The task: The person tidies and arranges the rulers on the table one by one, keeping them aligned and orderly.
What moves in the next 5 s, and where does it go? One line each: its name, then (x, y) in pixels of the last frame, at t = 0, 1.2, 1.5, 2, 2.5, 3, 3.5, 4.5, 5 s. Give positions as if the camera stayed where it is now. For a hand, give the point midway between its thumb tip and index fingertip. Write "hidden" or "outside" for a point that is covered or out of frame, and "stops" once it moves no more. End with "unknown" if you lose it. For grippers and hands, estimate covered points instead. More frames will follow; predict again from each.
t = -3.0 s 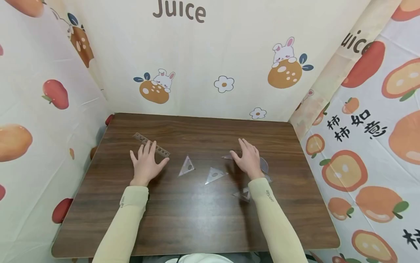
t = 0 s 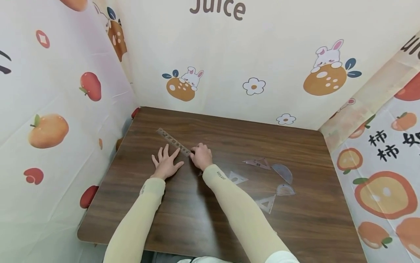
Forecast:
straight stencil ruler: (175, 142) (178, 144) (178, 144) (179, 144) (180, 145) (181, 148) (185, 148) (177, 152) (168, 155)
left hand: (180, 156) (181, 159) (182, 160) (182, 160) (180, 153) (178, 149) (173, 144) (165, 143) (159, 143)
right hand: (190, 152) (185, 157) (184, 158) (186, 158) (188, 156) (191, 157) (197, 157) (190, 160) (175, 168)

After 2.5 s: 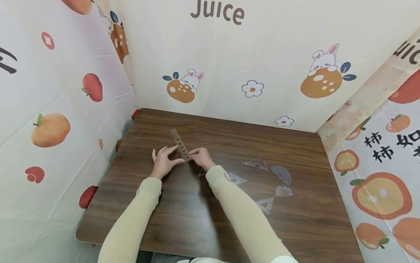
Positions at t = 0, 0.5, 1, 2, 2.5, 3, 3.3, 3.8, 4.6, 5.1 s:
straight stencil ruler: (180, 145) (181, 148) (184, 149) (177, 153) (168, 155) (164, 154) (162, 153) (159, 152) (157, 155) (157, 156)
left hand: (180, 154) (178, 149) (173, 144) (165, 144) (159, 144) (155, 142) (157, 144) (156, 144) (155, 149) (155, 151)
right hand: (188, 157) (191, 157) (197, 157) (190, 160) (175, 168) (168, 169) (165, 167) (160, 166) (153, 169) (151, 171)

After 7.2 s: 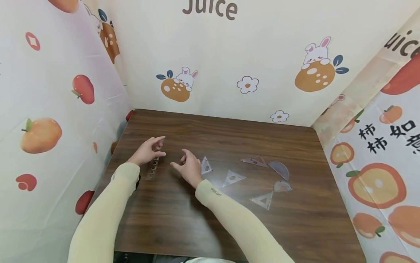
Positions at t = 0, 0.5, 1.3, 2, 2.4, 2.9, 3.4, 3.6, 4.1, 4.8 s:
pinkish clear triangle set square: (205, 167) (206, 167) (206, 167) (205, 168) (205, 170) (206, 170) (206, 171) (206, 170) (201, 164) (187, 163)
left hand: (164, 146) (183, 146) (201, 157) (204, 161) (202, 162) (201, 169) (201, 171) (201, 171) (197, 166) (182, 166)
right hand: (176, 157) (194, 155) (205, 165) (205, 170) (204, 171) (208, 172) (209, 173) (208, 172) (204, 166) (190, 166)

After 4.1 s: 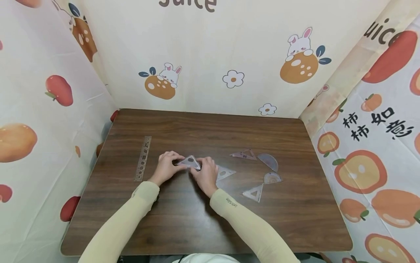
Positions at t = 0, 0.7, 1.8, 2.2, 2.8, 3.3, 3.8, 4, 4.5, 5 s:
pinkish clear triangle set square: (190, 162) (176, 162) (161, 170) (159, 171) (158, 173) stops
left hand: (185, 164) (170, 165) (154, 174) (152, 175) (151, 176) (150, 178) (149, 179) (149, 179) (149, 178) (151, 172)
right hand: (193, 164) (178, 164) (162, 173) (161, 173) (160, 175) (160, 176) (158, 177) (159, 177) (158, 176) (161, 171)

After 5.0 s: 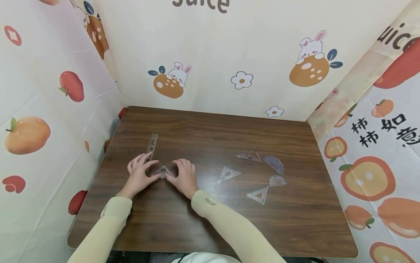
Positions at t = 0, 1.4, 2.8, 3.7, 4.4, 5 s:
clear triangle set square with round hole: (228, 174) (228, 174) (228, 174) (229, 174) (227, 169) (219, 163)
left hand: (158, 170) (195, 160) (223, 177) (226, 177) (222, 171) (214, 166)
right hand: (168, 169) (218, 159) (238, 173) (233, 176) (230, 172) (222, 167)

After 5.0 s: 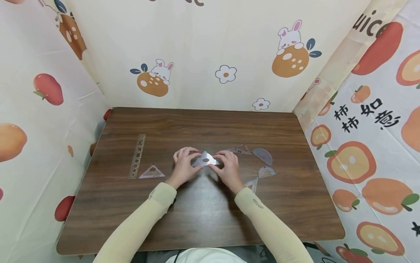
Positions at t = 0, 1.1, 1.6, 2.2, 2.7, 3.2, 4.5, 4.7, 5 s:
clear triangle set square with round hole: (205, 159) (183, 163) (182, 167) stops
left hand: (202, 162) (180, 165) (178, 170) (178, 172) (177, 173) (176, 172) (176, 169) (179, 167) (185, 164)
right hand: (211, 162) (188, 166) (186, 171) (186, 173) (186, 173) (185, 173) (187, 171) (191, 167) (198, 163)

